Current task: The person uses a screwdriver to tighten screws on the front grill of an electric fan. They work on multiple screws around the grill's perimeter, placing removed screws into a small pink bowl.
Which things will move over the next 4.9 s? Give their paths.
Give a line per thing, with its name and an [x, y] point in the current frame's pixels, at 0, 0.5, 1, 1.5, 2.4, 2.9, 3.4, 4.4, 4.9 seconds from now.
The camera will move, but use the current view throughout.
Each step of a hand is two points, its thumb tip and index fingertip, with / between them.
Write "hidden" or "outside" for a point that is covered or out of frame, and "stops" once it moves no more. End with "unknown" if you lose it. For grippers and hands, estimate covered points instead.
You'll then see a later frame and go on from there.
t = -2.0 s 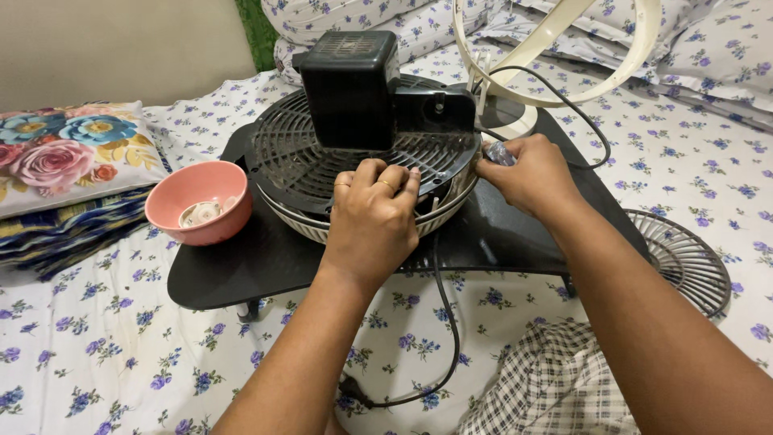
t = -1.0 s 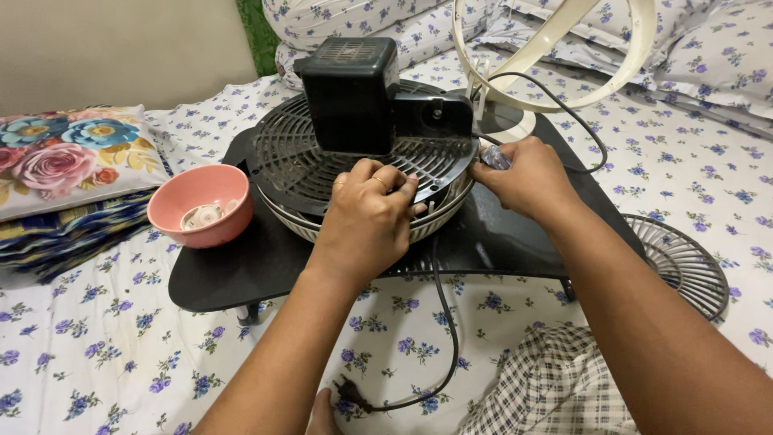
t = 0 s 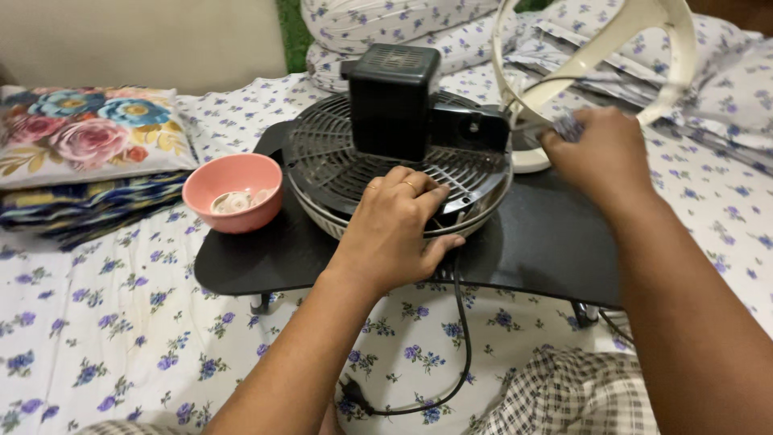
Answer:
screwdriver with clear blue handle and red shaft: [566, 127] [509, 112] [413, 138] [401, 156] [405, 159] [400, 131] [535, 92] [549, 156] [544, 252]
black fan cable: [640, 85] [573, 129] [573, 129] [573, 129] [573, 129] [573, 129] [555, 167] [524, 236] [561, 179]
left hand: [457, 241]/[446, 185] [185, 193]/[178, 185] [209, 206]/[208, 176] [213, 202]/[216, 180] [252, 193]/[225, 179] [320, 155]/[309, 158] [336, 164]/[286, 177] [296, 149]/[298, 145] [404, 181]/[384, 132]
right hand: [546, 140]/[567, 136] [476, 137]/[499, 136] [385, 162]/[402, 154] [379, 179]/[394, 169] [384, 184]/[390, 174] [355, 155]/[355, 126] [480, 75]/[481, 80] [500, 139]/[502, 152] [516, 273]/[521, 269]

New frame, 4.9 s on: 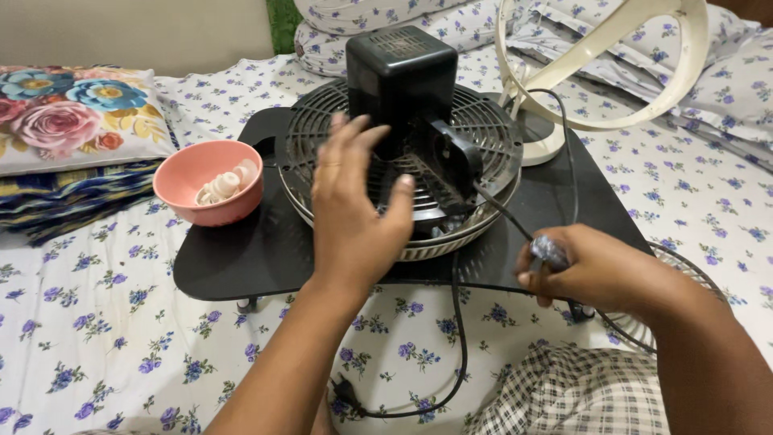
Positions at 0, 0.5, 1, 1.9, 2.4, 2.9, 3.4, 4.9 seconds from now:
screwdriver with clear blue handle and red shaft: [547, 255] [637, 131] [549, 217] [525, 206] [551, 193] [529, 177] [525, 197] [584, 151]
black fan cable: [570, 181] [585, 97] [585, 73] [528, 78] [517, 68] [491, 57] [486, 63] [482, 58]
left hand: [404, 181]/[384, 129] [521, 157]/[505, 169] [519, 133]/[493, 125] [523, 119]/[478, 136] [513, 126]/[473, 145] [503, 105]/[470, 125] [500, 104]/[470, 128] [493, 111]/[468, 133]
right hand: [518, 276]/[523, 271] [564, 146]/[588, 107] [500, 222]/[499, 209] [496, 214]/[491, 209] [497, 206]/[512, 203] [474, 181]/[492, 173] [473, 195]/[482, 182] [579, 88]/[558, 92]

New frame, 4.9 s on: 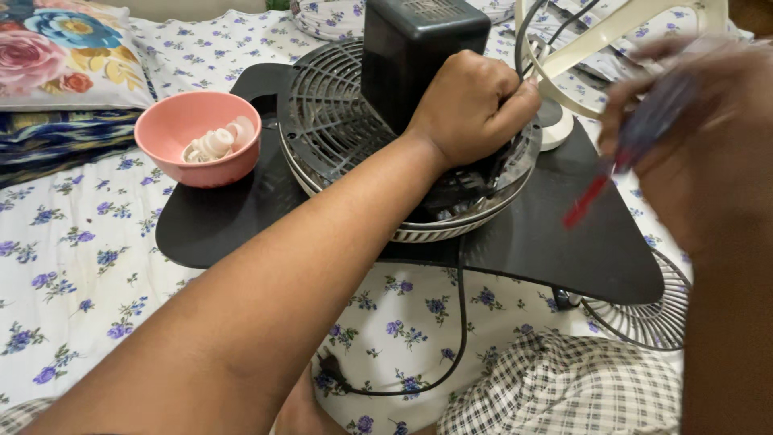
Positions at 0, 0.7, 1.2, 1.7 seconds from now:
screwdriver with clear blue handle and red shaft: [636, 139] [592, 79] [600, 65] [599, 60]
black fan cable: [525, 24] [512, 15] outside outside
right hand: [648, 65]/[615, 69] outside/[645, 12] outside outside

